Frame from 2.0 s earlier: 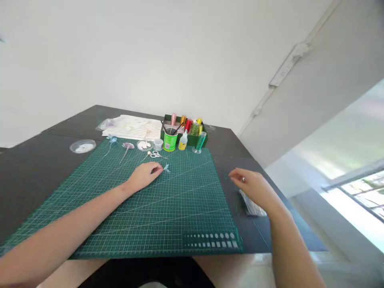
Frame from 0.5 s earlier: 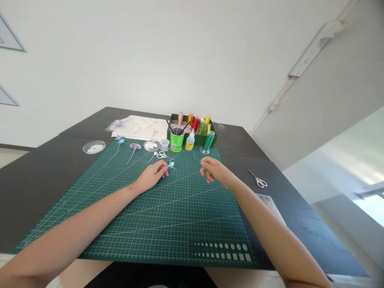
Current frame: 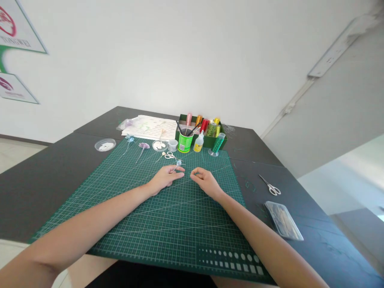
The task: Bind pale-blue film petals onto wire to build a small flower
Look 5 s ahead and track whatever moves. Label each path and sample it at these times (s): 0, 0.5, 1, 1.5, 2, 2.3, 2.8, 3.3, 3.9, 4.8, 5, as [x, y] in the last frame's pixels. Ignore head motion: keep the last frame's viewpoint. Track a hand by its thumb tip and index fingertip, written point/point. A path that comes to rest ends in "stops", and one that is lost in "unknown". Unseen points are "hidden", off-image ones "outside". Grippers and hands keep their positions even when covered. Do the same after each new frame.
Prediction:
pale-blue film flower on wire: [179, 163] [181, 166] [174, 164] [170, 162] [178, 159] [177, 166] [177, 165] [178, 166] [182, 175] [173, 162] [173, 162]
left hand: [185, 174]/[184, 172] [186, 176]/[183, 180] [176, 171]/[174, 174] [170, 170]/[169, 172] [177, 165]/[174, 167] [174, 168]/[176, 171] [171, 169]/[175, 170] [174, 170]/[175, 174] [180, 181]/[176, 186] [170, 167]/[171, 174] [170, 167]/[173, 173]
right hand: [190, 176]/[192, 178] [190, 179]/[189, 181] [193, 180]/[193, 182] [194, 177]/[194, 179] [195, 174]/[195, 173] [192, 182]/[191, 184] [191, 183]/[192, 185] [192, 181]/[191, 183] [195, 178]/[193, 181] [195, 181]/[194, 184] [192, 185]/[191, 187]

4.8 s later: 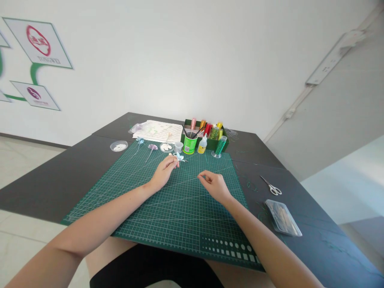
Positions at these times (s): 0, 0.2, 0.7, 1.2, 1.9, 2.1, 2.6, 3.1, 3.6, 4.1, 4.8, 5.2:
pale-blue film flower on wire: [179, 158] [180, 158] [161, 147] [193, 176] [194, 175] [193, 174] [192, 173] [188, 170] [193, 179] [195, 182] [193, 177] [192, 175]
left hand: [177, 162]/[177, 169] [177, 162]/[179, 168] [160, 151]/[165, 155] [192, 181]/[191, 188] [192, 178]/[191, 186] [192, 177]/[191, 185] [189, 175]/[191, 181] [187, 173]/[189, 177] [190, 182]/[193, 186] [190, 182]/[197, 188] [189, 176]/[194, 182] [190, 176]/[192, 183]
right hand: [200, 177]/[199, 181] [197, 180]/[196, 183] [196, 181]/[195, 185] [196, 180]/[195, 183] [197, 184]/[189, 174] [194, 181]/[189, 177] [194, 178]/[193, 183] [198, 179]/[195, 182] [202, 175]/[199, 179] [204, 171]/[203, 175] [206, 169]/[205, 174] [207, 170]/[205, 174]

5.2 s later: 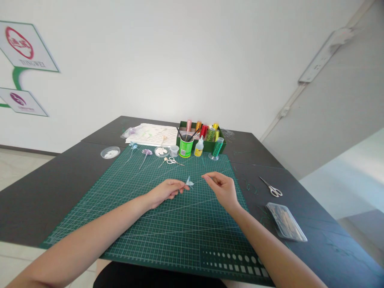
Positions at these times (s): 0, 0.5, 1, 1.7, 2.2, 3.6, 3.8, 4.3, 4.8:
pale-blue film flower on wire: [189, 182] [187, 179] [183, 172] [188, 181] [193, 193] [189, 180] [185, 177] [185, 184] [192, 199]
thin green thread: [199, 178] [197, 182] [188, 176] [191, 185] [196, 181] [193, 185] [191, 186] [189, 190] [192, 190]
left hand: [186, 184]/[190, 190] [185, 182]/[187, 186] [179, 175]/[182, 178] [182, 182]/[184, 185] [187, 193]/[189, 194] [183, 184]/[185, 184] [181, 182]/[182, 184] [181, 186]/[181, 190] [186, 200]/[187, 202]
right hand: [205, 177]/[202, 180] [203, 182]/[200, 185] [203, 179]/[202, 165] [195, 188]/[190, 188] [201, 181]/[197, 182] [194, 186]/[194, 189] [193, 188]/[193, 191] [191, 192]/[190, 193] [195, 187]/[193, 187]

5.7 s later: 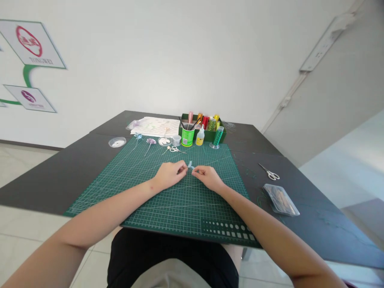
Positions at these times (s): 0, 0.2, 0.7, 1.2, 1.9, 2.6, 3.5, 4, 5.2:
pale-blue film flower on wire: [190, 166] [188, 165] [190, 167] [193, 171] [197, 174] [196, 171] [197, 170] [194, 162] [188, 158]
thin green thread: [191, 172] [190, 174] [189, 170] [192, 162] [193, 165] [192, 163] [193, 165] [191, 167] [190, 167]
left hand: [186, 171]/[185, 172] [184, 168]/[184, 170] [185, 169]/[185, 172] [187, 172]/[189, 175] [191, 175]/[190, 177] [190, 173]/[190, 175] [191, 171]/[189, 174] [188, 165]/[187, 167] [183, 162]/[183, 163]
right hand: [193, 173]/[193, 177] [192, 175]/[192, 178] [192, 170]/[190, 172] [195, 160]/[196, 164] [194, 162]/[195, 165] [195, 162]/[196, 164] [194, 164]/[195, 167] [191, 168]/[196, 171] [190, 169]/[192, 172]

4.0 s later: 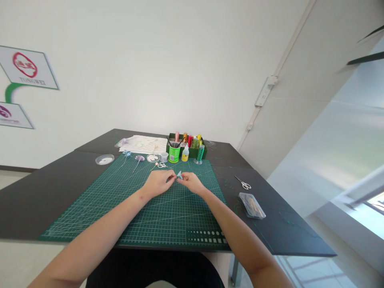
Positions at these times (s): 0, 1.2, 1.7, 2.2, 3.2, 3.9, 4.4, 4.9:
pale-blue film flower on wire: [179, 175] [175, 172] [175, 174] [179, 180] [181, 184] stops
right hand: [177, 180]/[182, 183] [176, 181]/[178, 184] [177, 180]/[177, 184] [184, 177]/[177, 179] [183, 169]/[178, 178] [185, 166]/[177, 178] [188, 166]/[178, 175] [186, 166]/[178, 179]

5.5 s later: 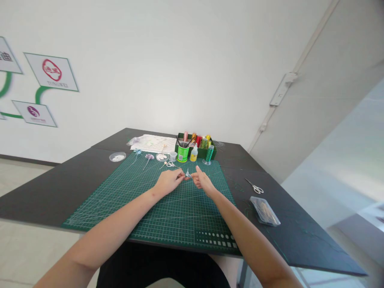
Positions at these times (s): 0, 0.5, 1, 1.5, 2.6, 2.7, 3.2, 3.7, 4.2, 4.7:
pale-blue film flower on wire: [188, 174] [191, 175] [187, 170] [186, 169] [186, 169] [185, 170] [185, 173] [190, 182] [192, 184] [192, 185]
left hand: [185, 177]/[185, 178] [186, 178]/[185, 179] [184, 175]/[184, 176] [184, 174]/[184, 173] [182, 174]/[183, 174] [181, 174]/[183, 174] [183, 177]/[182, 178] [185, 182]/[185, 183] [187, 185]/[187, 186] [187, 185]/[187, 186]
right hand: [197, 166]/[188, 180] [196, 167]/[192, 182] [189, 177]/[186, 180] [187, 179]/[186, 181] [187, 177]/[186, 179] [188, 176]/[187, 180] [189, 178]/[185, 178] [190, 177]/[188, 178] [192, 176]/[190, 176] [192, 175]/[191, 176]

